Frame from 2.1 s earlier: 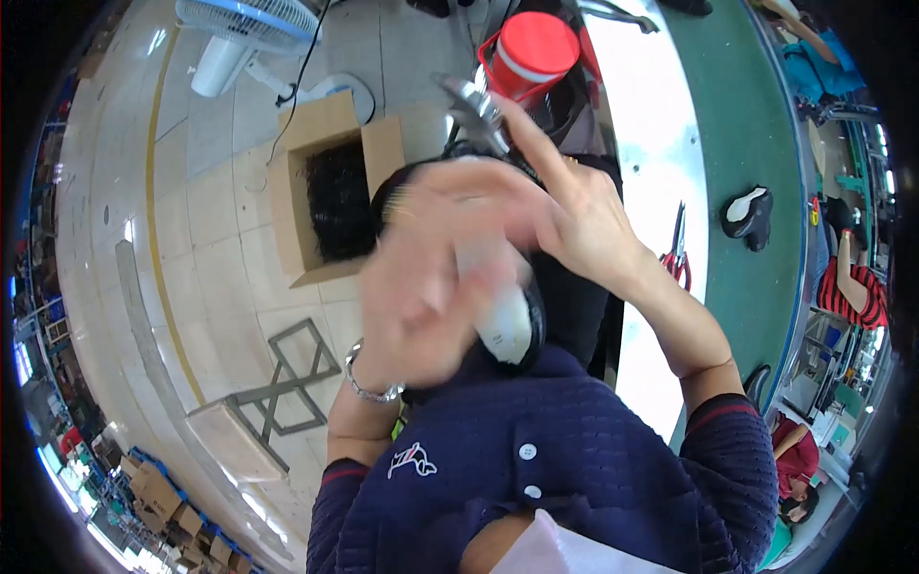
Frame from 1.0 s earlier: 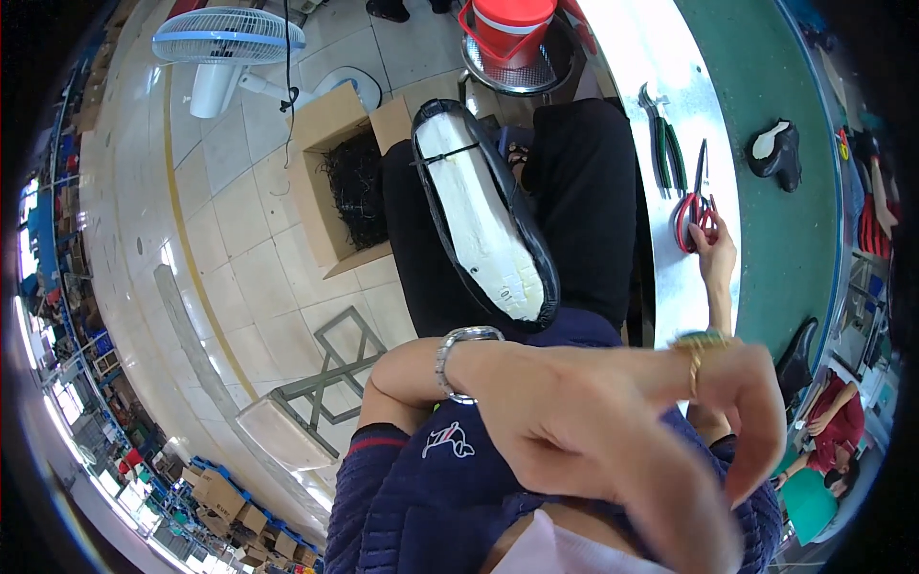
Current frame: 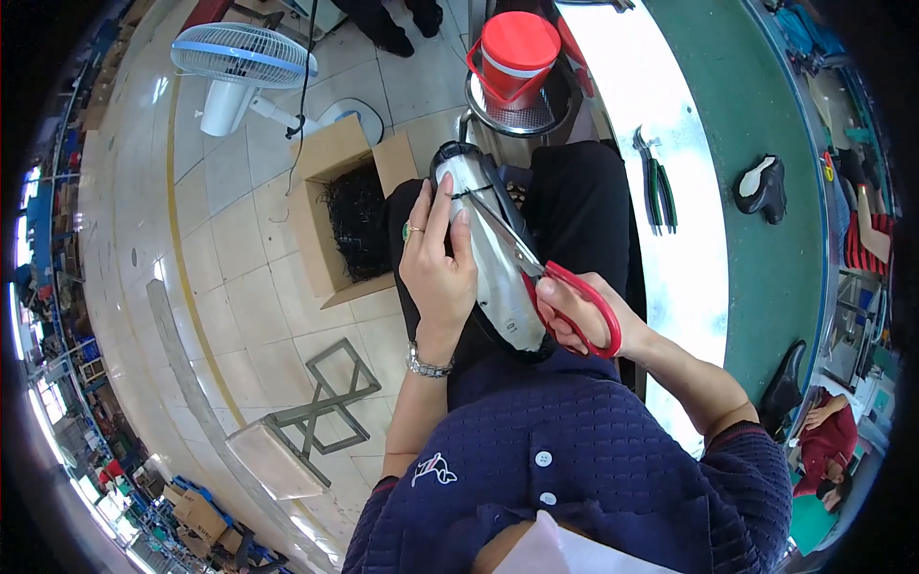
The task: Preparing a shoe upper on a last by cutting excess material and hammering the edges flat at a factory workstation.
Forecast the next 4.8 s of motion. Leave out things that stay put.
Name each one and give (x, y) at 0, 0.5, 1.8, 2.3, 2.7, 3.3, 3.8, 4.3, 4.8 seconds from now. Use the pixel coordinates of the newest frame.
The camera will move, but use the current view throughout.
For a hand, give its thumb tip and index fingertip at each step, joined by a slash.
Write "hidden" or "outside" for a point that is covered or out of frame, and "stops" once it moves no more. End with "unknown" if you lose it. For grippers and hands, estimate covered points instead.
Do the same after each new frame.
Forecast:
black shoe upper on a last with white insole: (491, 255) (480, 260) (532, 122) (550, 154) (548, 155) (546, 144) (541, 145) (536, 140) (527, 145)
green-handled lasting pliers: (653, 177) (653, 177) (633, 171) (595, 149) (593, 80) (599, 108) (578, 95) (549, 93) (534, 116)
red-handled scissors: (543, 276) (694, 252) (686, 248) stops
thin black strip: (471, 191) (409, 230) hidden hidden hidden hidden hidden hidden hidden
left hand: (455, 212)/(431, 175) (406, 220)/(400, 213) (513, 74)/(492, 86) (546, 191)/(531, 111) (545, 184)/(539, 125) (549, 172)/(532, 116) (551, 170)/(532, 120) (550, 171)/(532, 123) (521, 177)/(500, 125)
right hand: (544, 277)/(553, 325) (675, 268)/(693, 262) (631, 188)/(621, 145) (595, 180)/(580, 134) (602, 136)/(587, 84) (597, 121)/(593, 80) (586, 122)/(580, 74) (574, 140)/(559, 93) (560, 145)/(542, 91)

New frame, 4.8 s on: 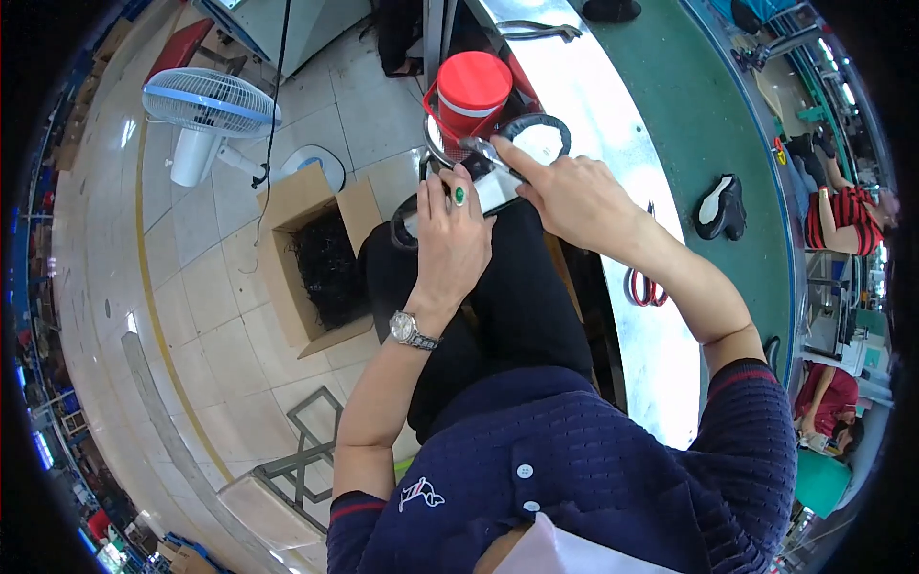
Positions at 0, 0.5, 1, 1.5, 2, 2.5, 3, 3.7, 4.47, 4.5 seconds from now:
black shoe upper on a last with white insole: (491, 187) (485, 184) (468, 190) (473, 219) (397, 293) (450, 294) (452, 292) (446, 299) stops
green-handled lasting pliers: (497, 159) (483, 168) (461, 175) (513, 162) (495, 300) (449, 331) (479, 336) (421, 217) (426, 299) (422, 299)
left hand: (486, 217)/(463, 169) (488, 219)/(464, 176) (452, 235)/(428, 185) (438, 246)/(426, 172) (367, 306)/(364, 305) (433, 340)/(418, 327) (413, 294)/(426, 258) (437, 293)/(419, 243) (447, 320)/(425, 264) (448, 321)/(425, 263)
right hand: (523, 185)/(503, 133) (510, 196)/(488, 141) (481, 208)/(459, 151) (530, 189)/(519, 147) (510, 329)/(485, 279) (505, 342)/(446, 311) (515, 351)/(457, 324) (471, 236)/(416, 198) (465, 303)/(403, 275) (465, 306)/(402, 277)

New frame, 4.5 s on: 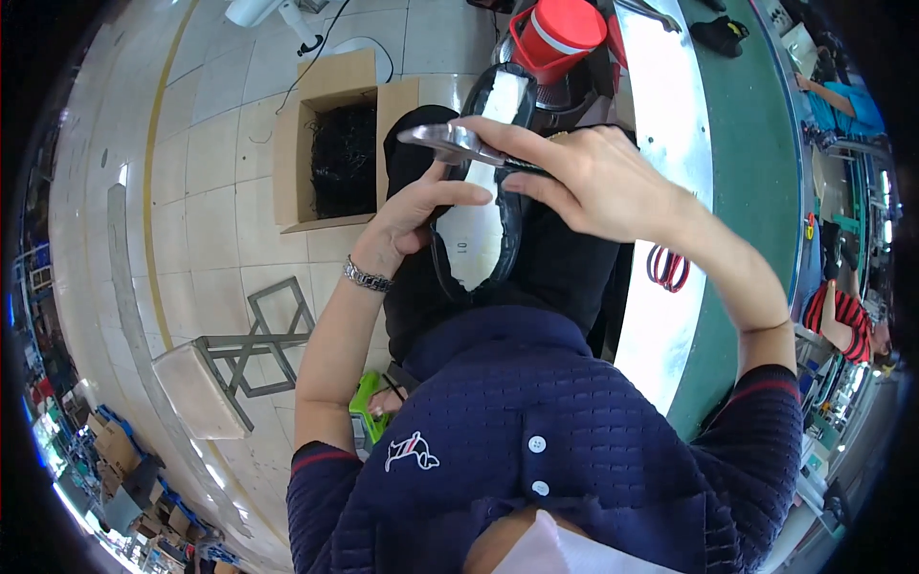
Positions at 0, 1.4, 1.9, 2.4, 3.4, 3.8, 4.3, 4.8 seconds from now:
black shoe upper on a last with white insole: (482, 184) (460, 184) (439, 183) (439, 185) (478, 180) (491, 183) stops
green-handled lasting pliers: (481, 151) (585, 127) (415, 114) (364, 132) (468, 228) (487, 235) (466, 184) (449, 195)
left hand: (488, 197)/(473, 146) (428, 206)/(430, 179) (403, 194)/(410, 175) (402, 195)/(409, 182) (433, 229)/(424, 178) (445, 186)/(458, 146) (466, 213)/(466, 158) (469, 229)/(461, 157)
right hand: (521, 178)/(473, 116) (537, 81)/(520, 122) (390, 37)/(390, 101) (333, 45)/(356, 108) (543, 246)/(461, 203) (542, 251)/(472, 217) (509, 215)/(450, 162) (511, 222)/(445, 165)

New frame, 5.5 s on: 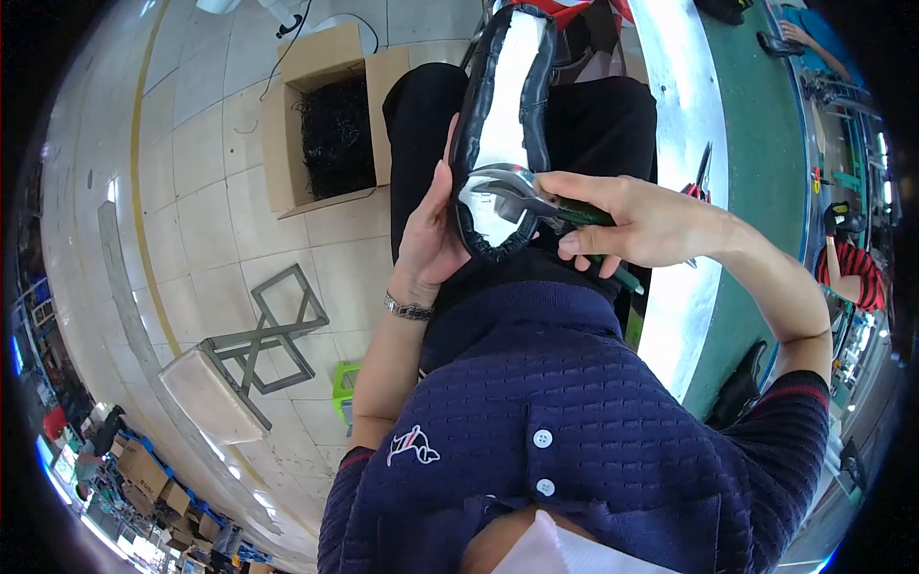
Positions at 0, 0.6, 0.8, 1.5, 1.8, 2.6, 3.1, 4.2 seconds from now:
green-handled lasting pliers: (553, 210) (503, 217) (494, 206) (511, 182) (523, 202) (486, 254) (515, 148) (552, 67)
left hand: (430, 165)/(477, 139) (431, 164)/(469, 143) (451, 180)/(465, 160) (443, 185)/(483, 156) (445, 179)/(471, 149) (527, 260)/(467, 158) (524, 208)/(514, 189) (543, 129)/(490, 89)
right hand: (568, 233)/(530, 188) (582, 208)/(498, 188) (581, 210)/(487, 169) (583, 192)/(513, 154) (587, 195)/(507, 193) (563, 267)/(480, 239) (560, 180)/(495, 115) (580, 102)/(559, 39)

